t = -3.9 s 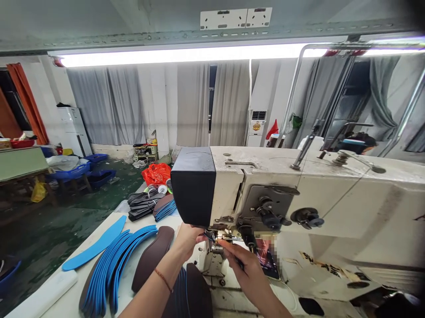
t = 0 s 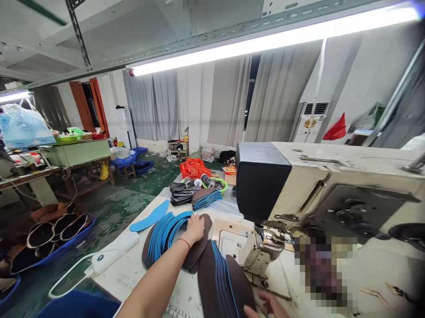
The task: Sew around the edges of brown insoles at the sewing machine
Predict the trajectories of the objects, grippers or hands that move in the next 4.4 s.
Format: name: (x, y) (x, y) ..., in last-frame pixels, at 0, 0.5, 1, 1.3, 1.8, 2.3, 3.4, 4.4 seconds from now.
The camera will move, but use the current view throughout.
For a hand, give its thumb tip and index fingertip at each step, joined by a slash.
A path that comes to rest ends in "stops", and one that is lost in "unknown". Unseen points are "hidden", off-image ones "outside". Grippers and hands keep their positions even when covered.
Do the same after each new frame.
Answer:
brown insole with blue underside: (240, 288) (249, 283) (249, 270) (250, 266) (244, 268) (244, 260) (252, 241) (224, 254)
left hand: (209, 212)/(206, 207) (257, 271)/(248, 254) (266, 259)/(255, 232) (268, 263)/(256, 238) (252, 273)/(243, 246) (257, 251)/(242, 234) (262, 240)/(251, 230) (251, 243)/(250, 237)

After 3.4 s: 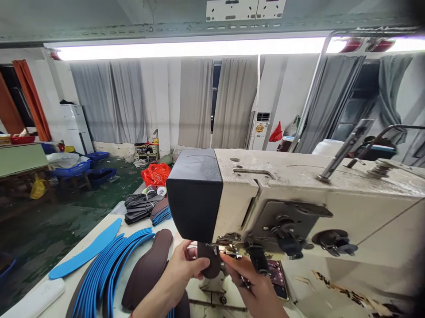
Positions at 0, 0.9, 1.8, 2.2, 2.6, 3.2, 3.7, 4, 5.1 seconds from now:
brown insole with blue underside: (209, 256) (176, 285) (202, 289) (199, 275) (206, 267) (208, 257) (210, 249) (157, 217) (146, 272)
brown insole with blue underside: hidden hidden hidden hidden hidden hidden hidden outside (186, 309)
left hand: (212, 261)/(204, 248) (200, 268)/(202, 258) outside/(202, 270) (207, 285)/(204, 250) (210, 255)/(204, 236) unknown

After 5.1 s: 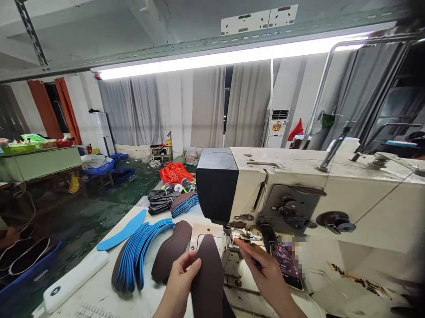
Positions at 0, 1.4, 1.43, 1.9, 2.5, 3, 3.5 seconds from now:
brown insole with blue underside: (207, 278) (219, 263) (220, 263) (219, 257) (229, 254) (226, 241) (200, 244)
left hand: (203, 259)/(202, 255) (222, 276)/(216, 246) (222, 274)/(216, 245) (226, 249)/(216, 232) (229, 249)/(219, 238) (227, 241)/(221, 232) (230, 250)/(223, 250)

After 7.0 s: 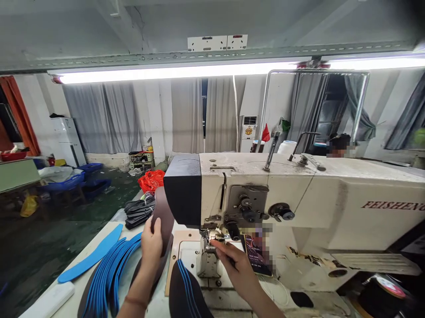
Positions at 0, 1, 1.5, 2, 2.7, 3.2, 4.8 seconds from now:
brown insole with blue underside: (161, 223) (152, 246) stops
brown insole with blue underside: (197, 293) (191, 283) (200, 269) (197, 262) (197, 258) (206, 255) (185, 260)
left hand: (163, 222)/(161, 215) (185, 258)/(184, 251) (202, 245)/(204, 240) (204, 273)/(198, 252) (203, 252)/(195, 234) (208, 246)/(200, 243) (202, 240)/(200, 242)

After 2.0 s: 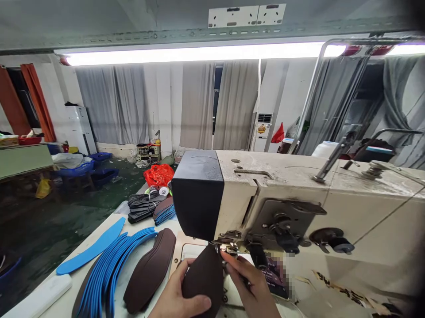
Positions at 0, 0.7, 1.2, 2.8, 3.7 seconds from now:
brown insole with blue underside: (204, 284) (203, 277) (215, 275) (189, 280) (206, 291)
left hand: (211, 301)/(204, 267) (211, 270)/(201, 243) (217, 262)/(206, 255) (210, 254)/(207, 255) (208, 292)/(204, 266)

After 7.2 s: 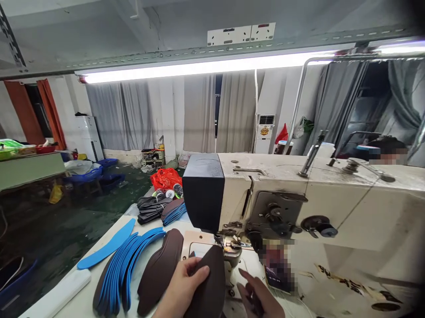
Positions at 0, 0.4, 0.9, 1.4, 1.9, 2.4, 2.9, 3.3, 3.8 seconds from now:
brown insole with blue underside: (208, 284) (212, 273) (213, 269) (214, 268) (212, 265) (213, 265) (219, 264) (217, 252) (192, 247)
small dark thread snips: (256, 300) (247, 277) (249, 274) (250, 272) (250, 272) (249, 270) stops
left hand: (208, 265)/(208, 264) (217, 257)/(216, 259) (216, 255)/(217, 256) (218, 274)/(216, 253) (218, 270)/(215, 248) (219, 250)/(212, 239) (220, 256)/(214, 248) (218, 254)/(212, 241) (221, 255)/(216, 261)
right hand: (240, 289)/(239, 272) (236, 272)/(225, 251) (238, 265)/(226, 248) (239, 263)/(226, 249) (238, 261)/(226, 250) (236, 260)/(225, 250) stops

